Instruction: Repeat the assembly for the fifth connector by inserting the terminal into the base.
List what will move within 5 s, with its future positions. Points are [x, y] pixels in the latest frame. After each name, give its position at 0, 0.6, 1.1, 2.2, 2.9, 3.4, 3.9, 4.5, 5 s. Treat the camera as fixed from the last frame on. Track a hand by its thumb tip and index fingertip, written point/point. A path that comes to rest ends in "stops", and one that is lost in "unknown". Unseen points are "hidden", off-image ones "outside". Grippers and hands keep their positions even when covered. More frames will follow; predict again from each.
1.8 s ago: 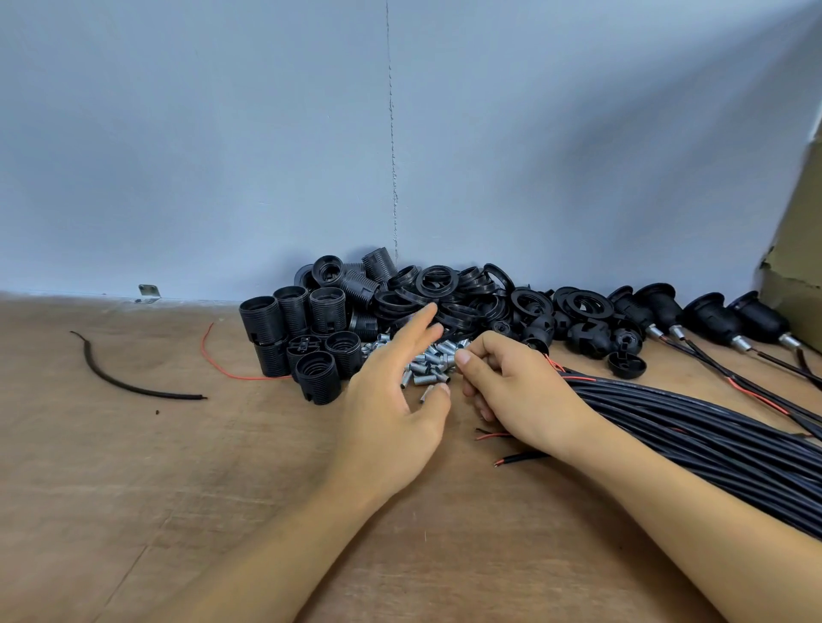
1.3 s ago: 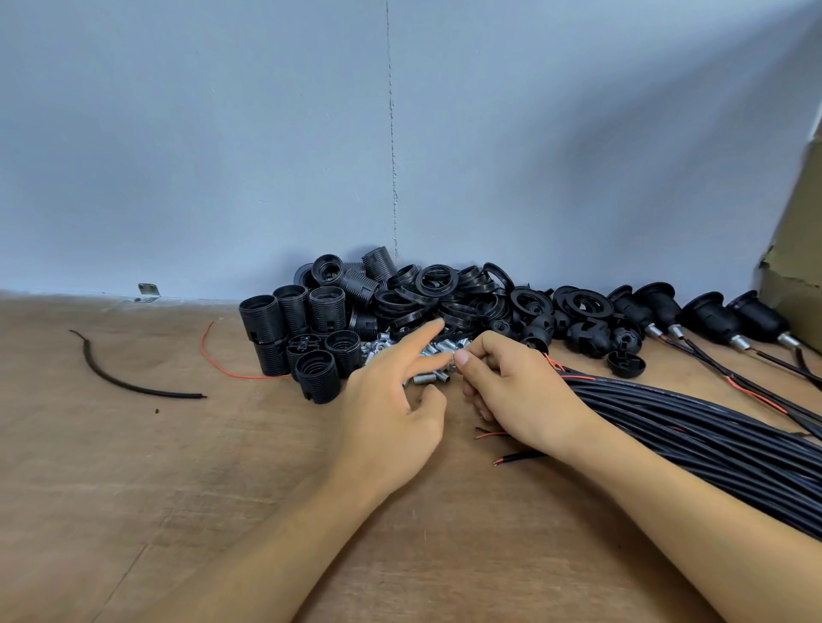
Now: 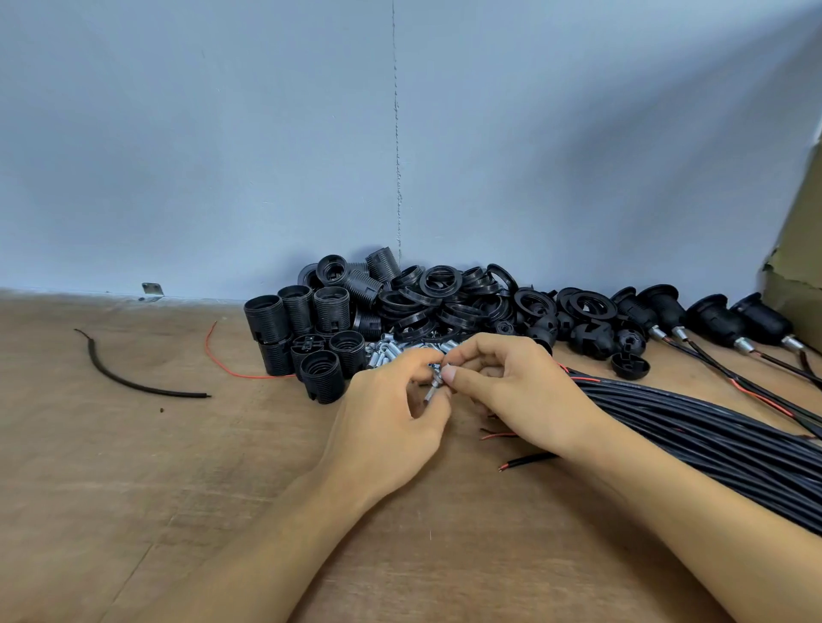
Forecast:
silver threaded metal terminal: [434, 383] [448, 365] [435, 361] stops
black domed connector base: hidden [544, 345] [479, 323] [457, 359] [460, 360] [457, 369] [457, 363] [471, 360] [463, 361]
left hand: [443, 386]/[451, 359] [459, 380]/[457, 362] [442, 366]/[441, 360] stops
right hand: [443, 369]/[441, 373] [512, 346]/[536, 337] [484, 319]/[470, 303] [465, 368]/[449, 337] [457, 334]/[460, 378] [458, 320]/[451, 420] [443, 348]/[436, 372] [458, 316]/[449, 367] [456, 327]/[442, 353]

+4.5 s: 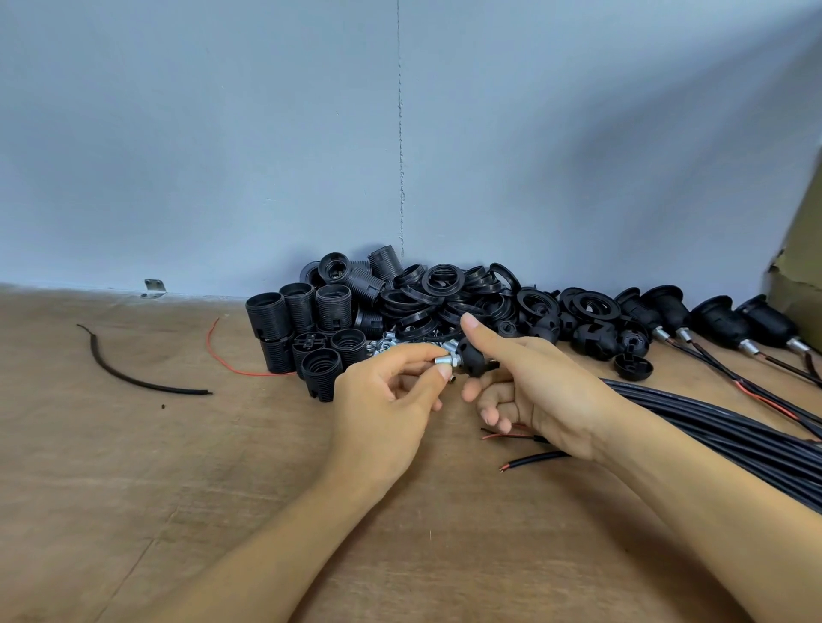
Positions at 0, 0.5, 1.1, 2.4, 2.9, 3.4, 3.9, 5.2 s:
black domed connector base: [473, 360] [465, 360] [467, 359] [474, 363] [472, 361] [460, 355] [465, 361] [448, 376]
left hand: [443, 367]/[450, 353] [438, 366]/[443, 355] [437, 366]/[445, 355] [442, 369]/[451, 353] [440, 370]/[447, 357] [430, 363]/[438, 355] [439, 367]/[444, 352] [433, 362]/[438, 331]
right hand: [460, 315]/[451, 366] [458, 326]/[444, 352] [465, 327]/[470, 368] [466, 319]/[481, 394] [460, 321]/[449, 365] [464, 364]/[453, 336] [461, 331]/[456, 358] [450, 375]/[450, 344]

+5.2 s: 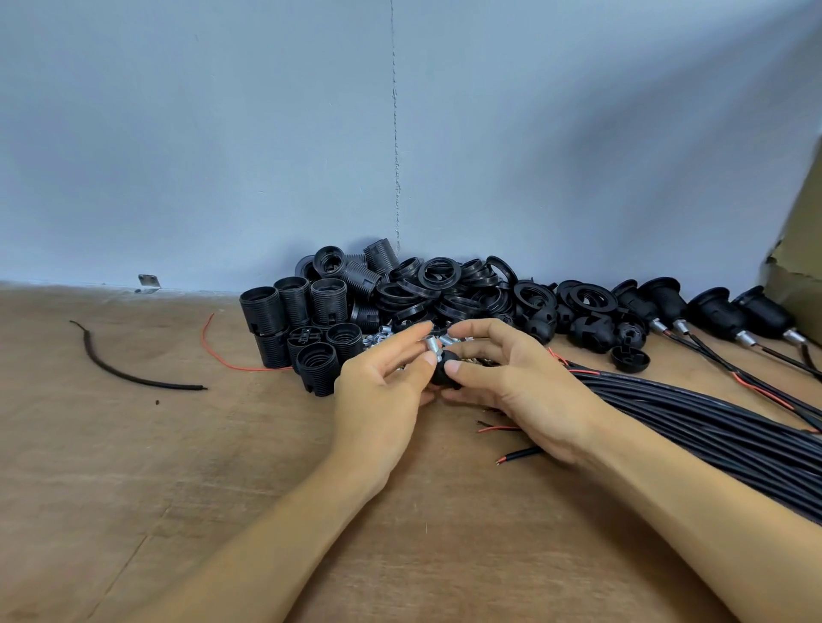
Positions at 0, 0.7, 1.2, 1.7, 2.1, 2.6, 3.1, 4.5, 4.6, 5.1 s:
silver threaded metal terminal: [434, 347] [447, 345] [450, 342] stops
black domed connector base: [444, 369] [438, 359] [434, 351] [433, 350] [433, 348] [437, 349] [438, 348] [433, 347] stops
left hand: [429, 356]/[434, 323] [449, 365]/[438, 329] [450, 370]/[444, 337] [444, 372]/[427, 326] [441, 370]/[429, 322] [444, 373]/[436, 323] [444, 353]/[439, 330] [439, 363]/[432, 325] [430, 348]/[430, 322] [425, 351]/[432, 339]
right hand: [446, 368]/[447, 337] [454, 340]/[449, 347] [460, 338]/[451, 337] [460, 356]/[454, 345] [460, 353]/[456, 344] [461, 342]/[463, 359] [460, 347]/[457, 350] [455, 346]/[454, 339] [454, 347]/[452, 336] [462, 351]/[457, 335]

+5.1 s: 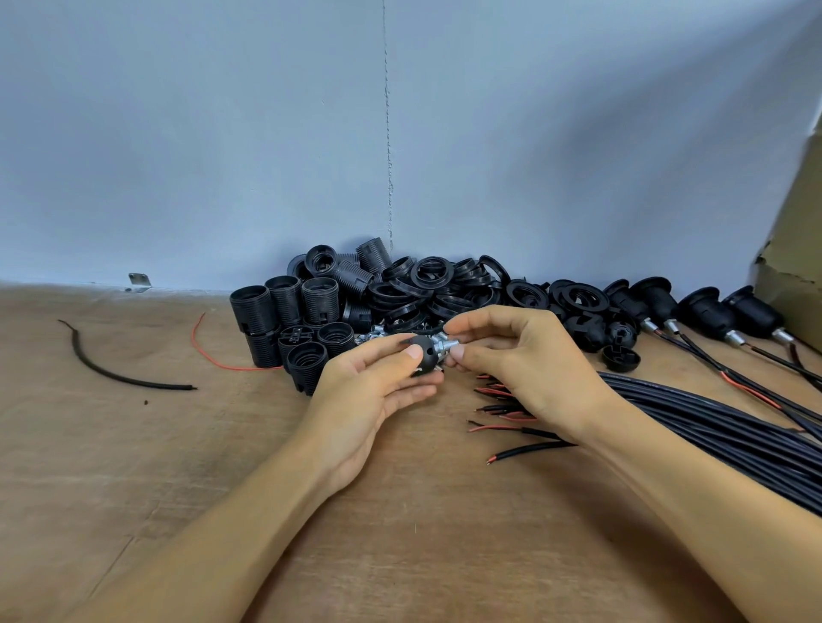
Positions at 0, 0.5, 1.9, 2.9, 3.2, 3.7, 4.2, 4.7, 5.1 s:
silver threaded metal terminal: [447, 344] [447, 343] [449, 348] [443, 352] [449, 355] [450, 341] [469, 334] [441, 344] hidden
black domed connector base: [424, 353] [428, 352] [431, 357] [424, 359] [436, 363] [440, 361] [451, 334] [425, 354] [432, 364]
black cable with red and black leads: [539, 433] [539, 433] [539, 433] [539, 433] [539, 433] [539, 433] [539, 433] [539, 433] [563, 439]
left hand: [416, 351]/[423, 339] [421, 360]/[426, 335] [425, 358]/[429, 334] [419, 334]/[446, 356] [427, 339]/[451, 373] [449, 357]/[441, 346] [458, 375]/[425, 320] [445, 373]/[418, 340] [453, 382]/[435, 342]
right hand: [453, 351]/[448, 334] [453, 333]/[458, 353] [450, 329]/[462, 374] [448, 339]/[452, 360] [452, 339]/[467, 363] [458, 327]/[480, 373] [471, 313]/[467, 360] [459, 397]/[466, 397] [505, 422]/[502, 420]

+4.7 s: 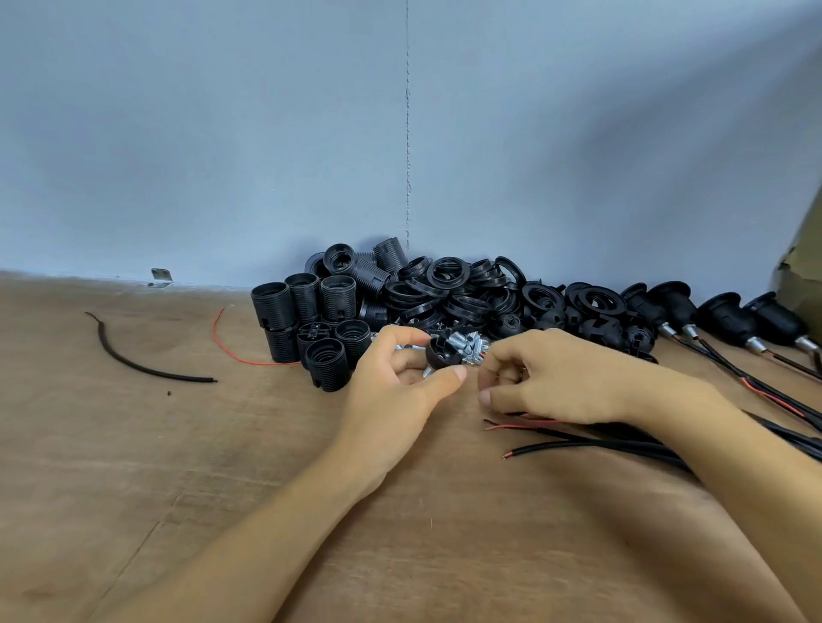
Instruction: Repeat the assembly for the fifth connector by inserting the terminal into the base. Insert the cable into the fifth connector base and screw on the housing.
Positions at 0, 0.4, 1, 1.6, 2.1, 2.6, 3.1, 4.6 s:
black domed connector base: [442, 353] [448, 363] [426, 365] [376, 353] [442, 374] [442, 384] [436, 378] [433, 357]
black cable with red and black leads: [572, 437] [581, 437] [506, 331] [481, 380] [529, 280] [576, 287] [564, 296] [595, 269]
left hand: [461, 372]/[435, 339] [469, 382]/[452, 341] [480, 387]/[458, 353] [412, 336]/[406, 338] [471, 385]/[464, 358] [476, 395]/[463, 369] [472, 383]/[451, 371] [466, 366]/[449, 340]
right hand: [475, 397]/[481, 396] [520, 422]/[517, 421] [474, 328]/[467, 316] [460, 385]/[450, 368] [520, 275]/[503, 307] [591, 259]/[558, 289] [576, 267]/[545, 294] [483, 307]/[477, 332]

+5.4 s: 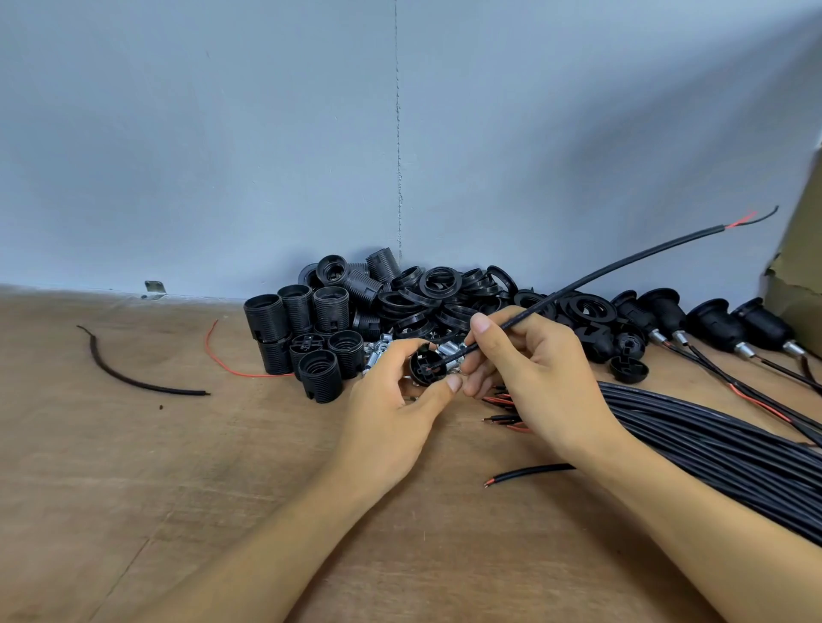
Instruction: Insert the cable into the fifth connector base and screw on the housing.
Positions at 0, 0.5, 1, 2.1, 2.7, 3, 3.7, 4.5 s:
silver threaded metal terminal: hidden hidden [431, 397] [472, 401] hidden hidden [465, 361] [483, 357]
black domed connector base: [428, 366] [434, 369] [445, 375] [472, 374] [470, 364] [475, 347] [447, 349] [463, 356]
black cable with red and black leads: [581, 281] [591, 280] [599, 283] [466, 329] [443, 328] [446, 327] [420, 351] [434, 359]
left hand: [457, 375]/[445, 344] [464, 384]/[454, 347] [475, 389]/[471, 365] [474, 368]/[485, 379] [472, 366]/[477, 339] [484, 357]/[485, 336] [458, 362]/[437, 335] [459, 363]/[450, 331]
right hand: [476, 317]/[470, 344] [476, 314]/[471, 342] [467, 320]/[466, 348] [451, 330]/[425, 354] [462, 304]/[450, 365] [482, 282]/[455, 356] [537, 319]/[538, 333] [489, 316]/[506, 349]

